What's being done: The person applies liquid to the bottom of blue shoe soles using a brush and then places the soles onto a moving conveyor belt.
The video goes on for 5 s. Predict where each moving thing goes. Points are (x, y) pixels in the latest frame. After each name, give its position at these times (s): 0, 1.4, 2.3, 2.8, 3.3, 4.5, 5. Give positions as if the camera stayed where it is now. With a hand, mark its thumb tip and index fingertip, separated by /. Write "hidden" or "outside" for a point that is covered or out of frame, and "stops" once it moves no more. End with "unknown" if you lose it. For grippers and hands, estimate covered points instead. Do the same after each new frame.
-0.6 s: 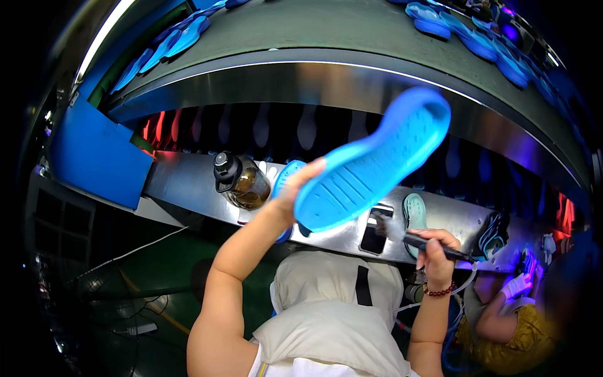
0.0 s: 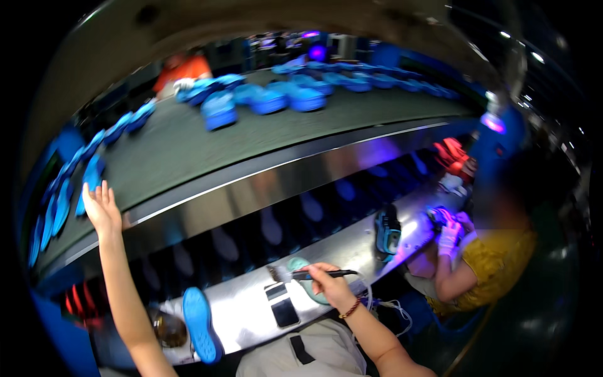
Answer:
blue shoe sole: (200, 323) (172, 233) (269, 296) (249, 286) (266, 298) (212, 273) (254, 255)
black-handled glue brush: (311, 274) (321, 259) (285, 267) (278, 312) (284, 312) (305, 319) (293, 327)
left hand: (88, 184)/(97, 176) (172, 278)/(187, 286) (224, 294)/(270, 277) (216, 290)/(248, 273) (222, 291)/(261, 276) (164, 281)/(215, 251) (223, 303)/(246, 281)
right hand: (311, 270)/(303, 272) (317, 254)/(310, 250) (285, 268)/(278, 261) (267, 311)/(262, 305) (276, 314)/(268, 307) (301, 325)/(290, 317) (295, 336)/(283, 328)

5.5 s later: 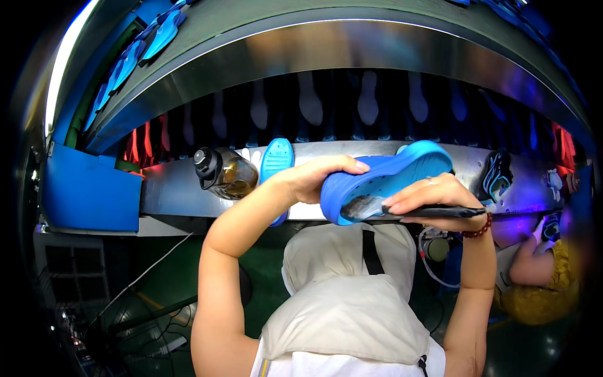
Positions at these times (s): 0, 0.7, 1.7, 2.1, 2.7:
blue shoe sole: (386, 179) (350, 177) (337, 158) (330, 132) (377, 110)
black-handled glue brush: (415, 211) (426, 210) (401, 214) (411, 206) (403, 225)
left hand: (362, 163)/(375, 178) (300, 141)/(325, 152) (291, 130)/(352, 121) (275, 110)/(346, 99) (326, 135)/(364, 121)
right hand: (407, 227)/(397, 217) (417, 220)/(410, 207) (387, 215)/(384, 201) (402, 220)/(397, 206) (401, 229)/(399, 215)

